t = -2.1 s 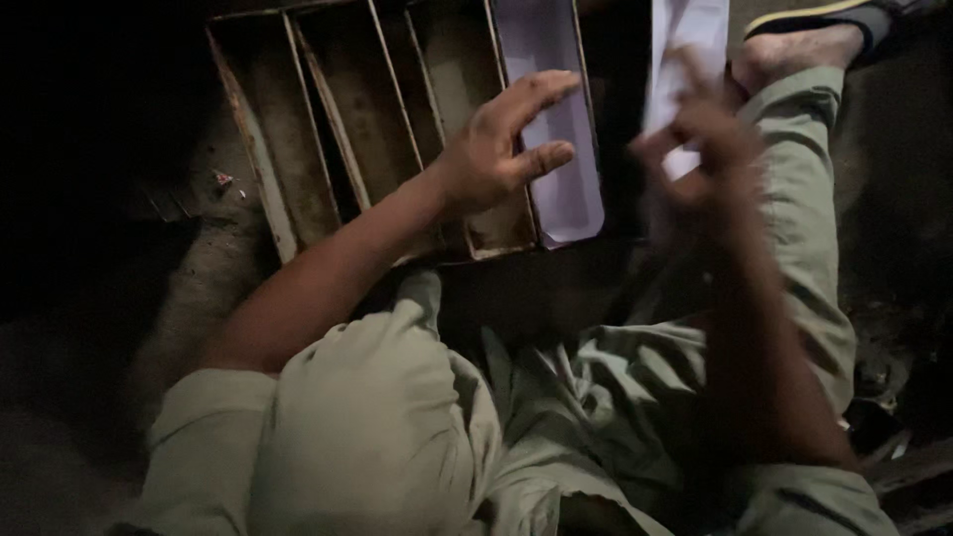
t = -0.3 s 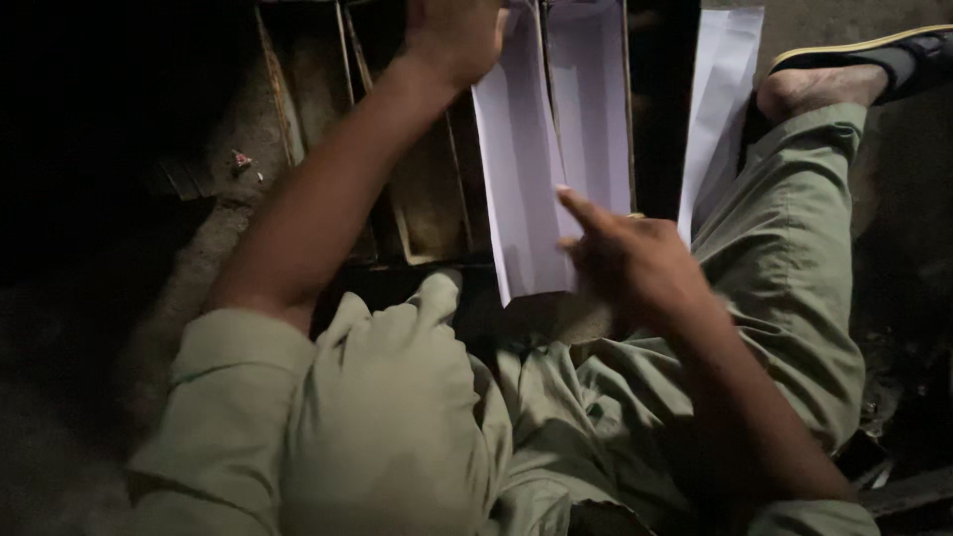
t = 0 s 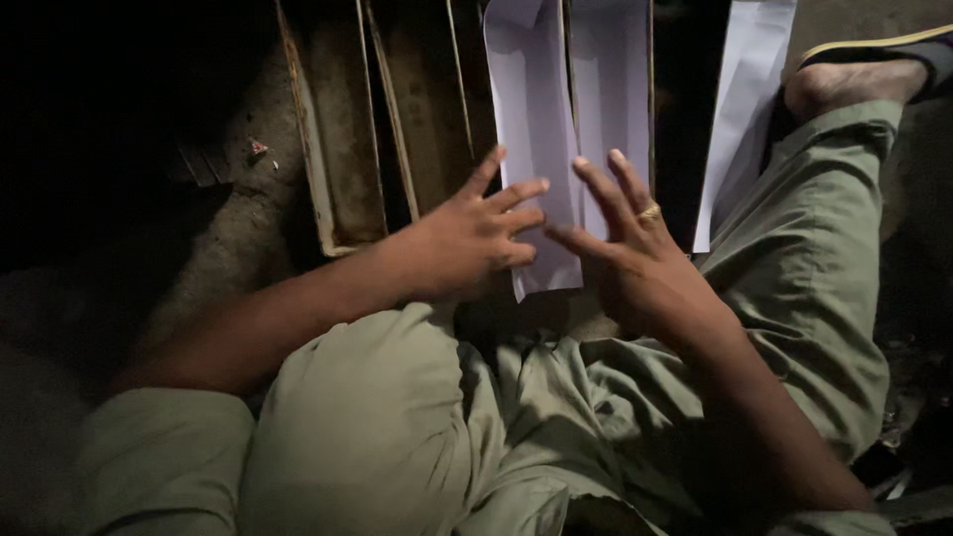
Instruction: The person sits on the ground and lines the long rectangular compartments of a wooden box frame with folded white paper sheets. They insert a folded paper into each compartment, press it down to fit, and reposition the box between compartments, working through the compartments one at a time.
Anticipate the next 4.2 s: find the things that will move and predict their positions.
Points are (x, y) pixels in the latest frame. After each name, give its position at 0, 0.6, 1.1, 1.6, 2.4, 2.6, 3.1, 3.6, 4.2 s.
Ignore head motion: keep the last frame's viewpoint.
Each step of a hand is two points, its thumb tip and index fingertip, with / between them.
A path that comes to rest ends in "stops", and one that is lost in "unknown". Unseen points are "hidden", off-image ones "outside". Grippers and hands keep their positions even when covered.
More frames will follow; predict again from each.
folded white paper liner: (533, 149) (523, 123) (534, 138) (554, 125) stops
folded white paper liner: hidden hidden hidden hidden (734, 112) (728, 116) (733, 118) (750, 78) (540, 191)
left hand: (502, 255)/(511, 243) (531, 188)/(501, 179) (530, 94)/(520, 65) (436, 128)/(432, 70) (429, 133)/(416, 93) (415, 125)/(406, 78) (321, 125)/(291, 103) (485, 139)/(474, 59) (519, 117)/(527, 113)
right hand: (604, 260)/(563, 230) (542, 269)/(538, 228) (543, 290)/(512, 232) outside/(719, 533) (655, 213)/(671, 182) (665, 205)/(671, 192) (696, 192)/(697, 191) (681, 146)/(699, 121) (609, 136)/(591, 120)

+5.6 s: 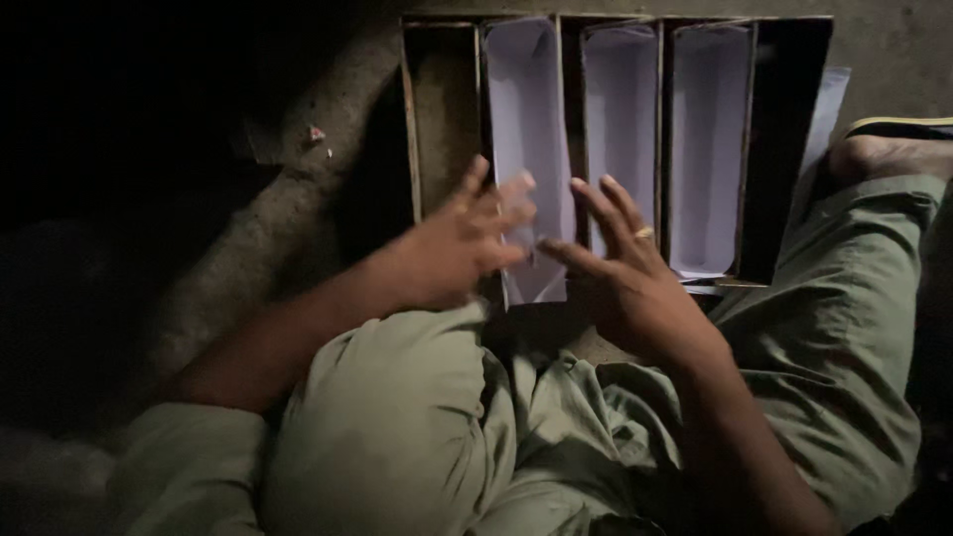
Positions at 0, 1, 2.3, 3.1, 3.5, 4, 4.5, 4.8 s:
folded white paper liner: (527, 156) (527, 168) (522, 133) stops
folded white paper liner: hidden (825, 143) (795, 173) (558, 188) (543, 186) (501, 182) (453, 166) (449, 159)
left hand: (492, 270)/(510, 241) (527, 122)/(519, 101) (523, 159)/(514, 120) (531, 126)/(528, 123) (520, 78)/(526, 57) (451, 39)/(463, 22) (443, 7)/(452, 3) (387, 126)/(418, 74)
right hand: (597, 292)/(552, 252) (571, 282)/(537, 242) (752, 241)/(753, 239) (621, 139)/(628, 112) (600, 101)/(589, 108) (547, 189)/(563, 128) (487, 285)/(476, 207) (547, 251)/(525, 207)

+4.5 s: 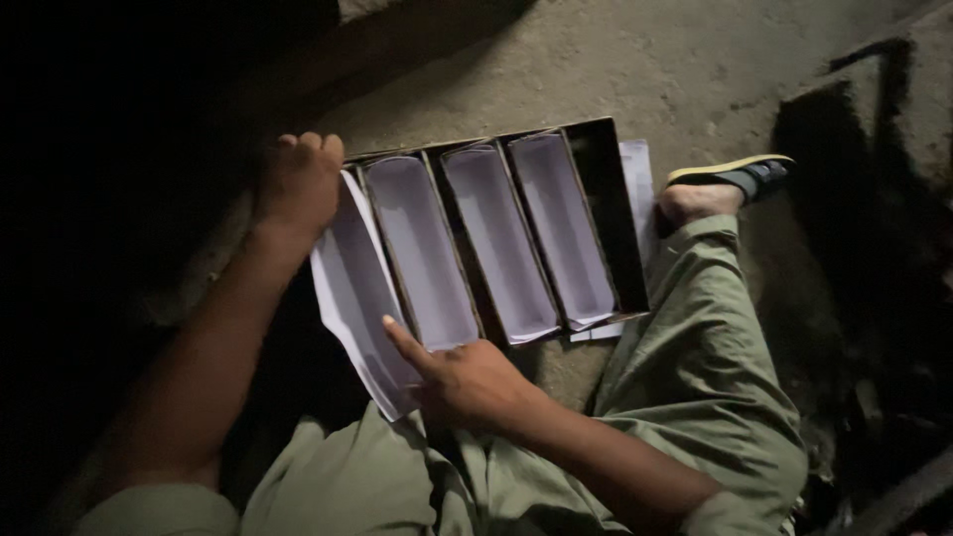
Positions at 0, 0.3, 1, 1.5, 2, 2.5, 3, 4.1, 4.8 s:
four-compartment loaf tray, brownish inside: (476, 246) (476, 246) (476, 246) (476, 246) (476, 246) (476, 246) (477, 248) (347, 323) outside
folded white paper liner: (362, 290) (357, 286) (346, 268) (345, 267) (361, 285) (362, 290) (353, 274) stops
left hand: (324, 160)/(331, 156) (290, 270)/(312, 221) (364, 369)/(347, 372) (379, 390)/(342, 383) (350, 217)/(350, 193) (350, 232)/(341, 210) (300, 265)/(282, 232) (282, 485)/(297, 485) (87, 449)/(41, 441)
right hand: (421, 393)/(392, 323) (466, 347)/(435, 314) (400, 413)/(389, 386) (376, 420)/(384, 373) (399, 431)/(365, 377) (391, 410)/(356, 373) (539, 318)/(548, 280) (471, 231)/(456, 224) (279, 425)/(265, 423)

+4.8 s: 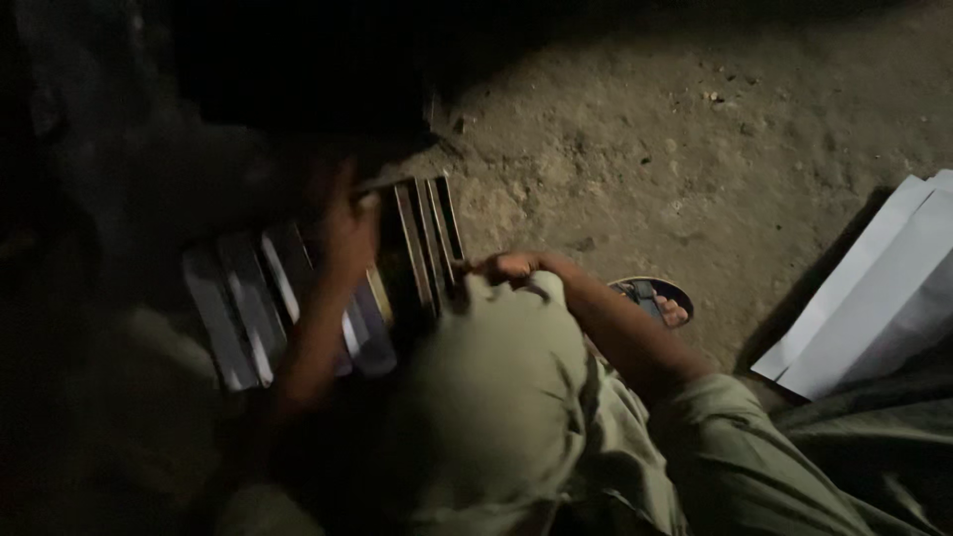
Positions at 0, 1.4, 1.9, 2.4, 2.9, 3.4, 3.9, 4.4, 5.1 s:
four-compartment loaf tray, black inside: (417, 246) (706, 201) (707, 202) (701, 208) (696, 200) (727, 207) stops
folded white paper liner: (864, 283) (864, 283) (864, 283) (864, 283) (864, 283) (864, 283) (864, 283) (874, 289) (747, 293)
left hand: (369, 189)/(350, 165) (611, 269)/(604, 236) (598, 242)/(572, 177) (577, 265)/(585, 210) (567, 278)/(588, 214) (670, 207)/(677, 180) (744, 293)/(797, 264) (770, 289)/(778, 262) (834, 232)/(835, 233)
right hand: (478, 260)/(464, 252) (812, 313)/(873, 281) (718, 334)/(791, 305) (695, 377)/(735, 321) (695, 353)/(724, 306) (711, 434)/(721, 362) (892, 343)/(929, 329) (851, 344)/(863, 361) (859, 291)/(859, 260)

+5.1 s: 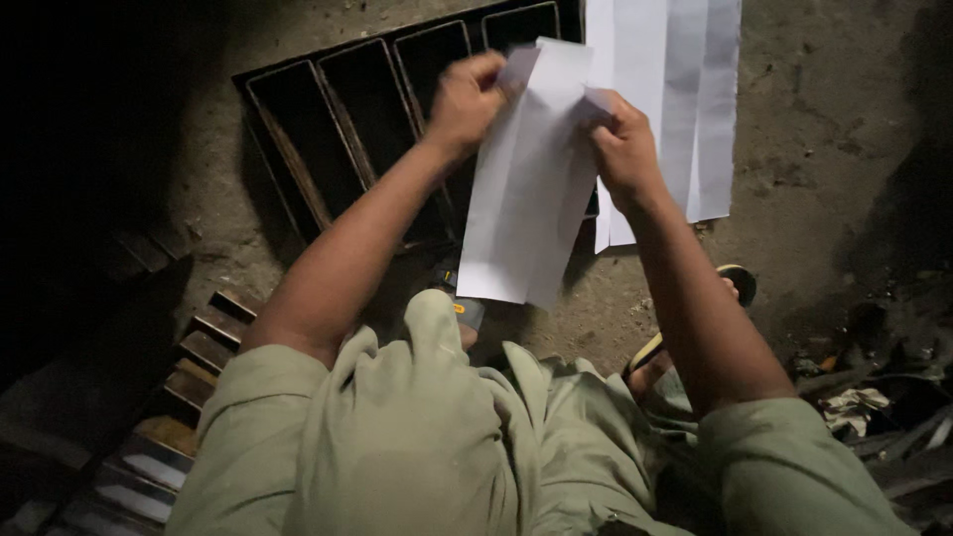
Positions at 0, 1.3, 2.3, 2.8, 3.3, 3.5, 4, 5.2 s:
folded white paper liner: (529, 176) (542, 149) (540, 135) (528, 110) stops
folded white paper liner: (648, 112) (648, 112) (648, 112) (654, 116) (666, 104) (661, 107) (677, 78) (505, 191)
right hand: (588, 121)/(568, 91) (605, 236)/(585, 192) (555, 245)/(533, 207) (604, 185)/(639, 161) (645, 168)/(654, 173) (632, 178)/(646, 181) (649, 177)/(660, 175) (549, 126)/(525, 99)

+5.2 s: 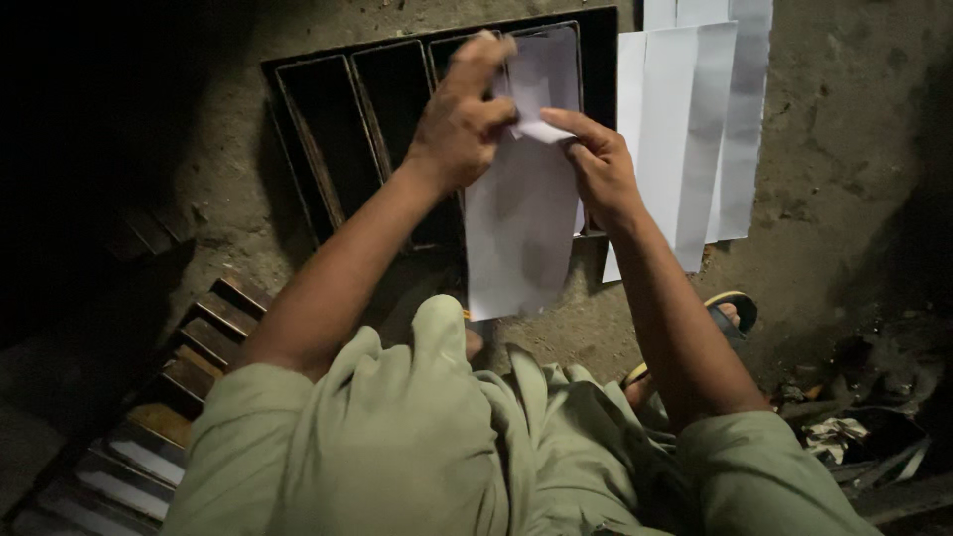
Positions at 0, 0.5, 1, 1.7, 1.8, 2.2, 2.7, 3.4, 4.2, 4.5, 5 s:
folded white paper liner: (521, 208) (516, 198) (480, 162) (478, 135) (478, 137) (475, 145) (464, 78) stops
folded white paper liner: (666, 153) (666, 153) (666, 153) (666, 153) (666, 153) (666, 153) (666, 153) (673, 121) (512, 195) (494, 207) (474, 212)
left hand: (510, 121)/(505, 113) (496, 75)/(504, 74) (461, 45)/(465, 6) (493, 215)/(471, 205) (491, 144)/(486, 110) (482, 116)/(476, 94) (480, 216)/(468, 191) (351, 168)/(314, 143) (504, 146)/(506, 144) (480, 121)/(487, 117) (445, 100)/(450, 110)
right hand: (570, 148)/(548, 119) (540, 160)/(553, 107) (527, 262)/(526, 212) (492, 258)/(501, 224) (504, 254)/(486, 220) (494, 275)/(455, 230) (657, 424)/(658, 386) (670, 194)/(687, 199) (559, 142)/(560, 116) (536, 135)/(516, 117) (507, 171)/(507, 111)

